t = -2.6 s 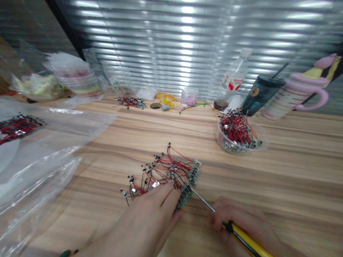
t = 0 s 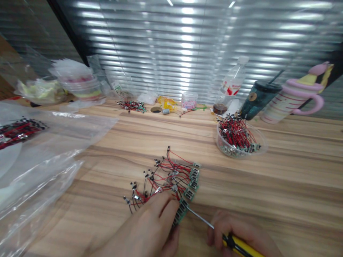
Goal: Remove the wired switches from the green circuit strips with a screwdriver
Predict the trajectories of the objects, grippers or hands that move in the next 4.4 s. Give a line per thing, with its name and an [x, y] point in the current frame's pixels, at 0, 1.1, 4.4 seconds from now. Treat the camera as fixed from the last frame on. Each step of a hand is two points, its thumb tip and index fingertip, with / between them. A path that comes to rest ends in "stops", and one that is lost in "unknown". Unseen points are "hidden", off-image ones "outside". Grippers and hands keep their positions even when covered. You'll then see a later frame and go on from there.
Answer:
yellow and black screwdriver: [227, 239] [227, 252] hidden
left hand: [166, 225]/[182, 207] [173, 222]/[183, 210] [174, 228]/[186, 225]

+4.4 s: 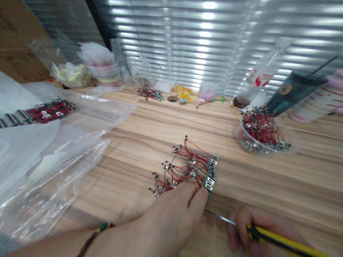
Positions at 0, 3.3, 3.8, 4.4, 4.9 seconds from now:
bunch of wired switches on green circuit strip: [186, 175] hidden hidden [185, 184] [179, 189]
small board with red and black wired switch: hidden hidden hidden [205, 185] [215, 179]

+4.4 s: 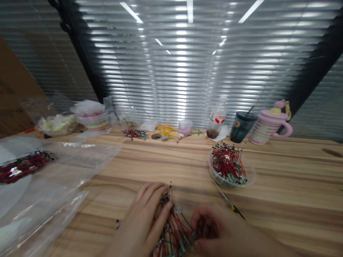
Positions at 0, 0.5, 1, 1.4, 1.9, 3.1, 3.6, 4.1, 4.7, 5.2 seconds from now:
bunch of wired switches on green circuit strip: [167, 230] [162, 238] [167, 238] [165, 240] [168, 243] [167, 243] [166, 246] [164, 247] [165, 243] [165, 243]
small board with red and black wired switch: [190, 227] [199, 218] [193, 224] [197, 223] [189, 230] [187, 224] [184, 232] [186, 210] [191, 203] [194, 199]
left hand: [168, 208]/[174, 194] [167, 211]/[172, 216] [167, 220]/[178, 210] [154, 211]/[152, 227] [169, 224]/[179, 216] [162, 232]/[162, 243] [166, 231]/[168, 243] [168, 233]/[172, 245] [166, 234]/[184, 213] [165, 207]/[165, 184]
right hand: [200, 246]/[194, 235] [201, 233]/[203, 226] [197, 243]/[200, 235] [205, 239]/[203, 234] [195, 248]/[193, 238] [187, 247]/[194, 238] outside/[192, 246] [185, 232]/[198, 226] [192, 219]/[200, 219] [207, 214]/[211, 216]

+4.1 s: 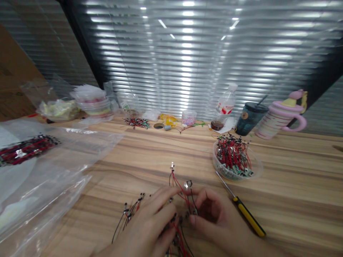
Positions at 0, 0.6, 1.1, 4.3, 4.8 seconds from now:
clear plastic bowl of wired switches: [236, 159] [236, 159] [236, 159] [213, 155] [205, 164]
small board with red and black wired switch: [188, 198] [193, 192] [196, 189] [219, 161] hidden
left hand: [169, 218]/[173, 229] [167, 220]/[186, 201] [167, 194]/[167, 172] unknown
right hand: [187, 219]/[198, 213] [193, 207]/[201, 207] [210, 203]/[214, 206] [227, 163]/[222, 174] [202, 235]/[192, 221]

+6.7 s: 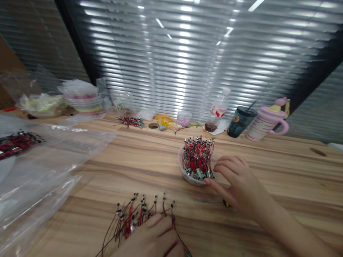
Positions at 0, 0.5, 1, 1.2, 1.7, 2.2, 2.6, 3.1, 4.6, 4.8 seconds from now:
bunch of wired switches on green circuit strip: hidden hidden [139, 221] [155, 230] [156, 233] stops
small board with red and black wired switch: hidden hidden [173, 212] [179, 217] [184, 214] [192, 208] [196, 209] [217, 162] [210, 167] hidden
right hand: [211, 181]/[212, 177] [183, 250]/[183, 240] [188, 242]/[183, 233] [192, 226]/[183, 223] [201, 219]/[192, 214] [210, 227]/[204, 224] [218, 219]/[210, 225] [222, 177]/[219, 167] [211, 181]/[206, 185] [213, 182]/[205, 178]

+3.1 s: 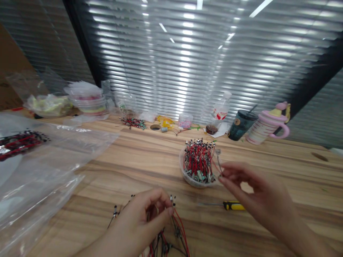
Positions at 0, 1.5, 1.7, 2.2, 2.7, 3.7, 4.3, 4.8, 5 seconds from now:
bunch of wired switches on green circuit strip: [159, 232] [159, 233] [159, 233] [158, 233] [157, 236] [152, 226] stops
small board with red and black wired switch: [218, 164] [210, 169] hidden hidden hidden hidden hidden hidden hidden
small board with red and black wired switch: [182, 228] [182, 230] [182, 230] [183, 229] [181, 225] [217, 162] [216, 163] [216, 158] [220, 158]
left hand: [175, 210]/[169, 217] [175, 210]/[170, 219] [175, 210]/[170, 219] [178, 214]/[176, 224] [170, 203]/[171, 215] [169, 220]/[182, 225] [169, 218]/[176, 228] [169, 217]/[177, 224] [169, 219]/[178, 224]
right hand: [222, 180]/[219, 169] [211, 183]/[207, 187] [214, 184]/[205, 180] [194, 243]/[191, 232] outside/[194, 255] [215, 171]/[213, 176] [215, 174]/[213, 184] [214, 141]/[215, 140] [220, 142]/[221, 140]

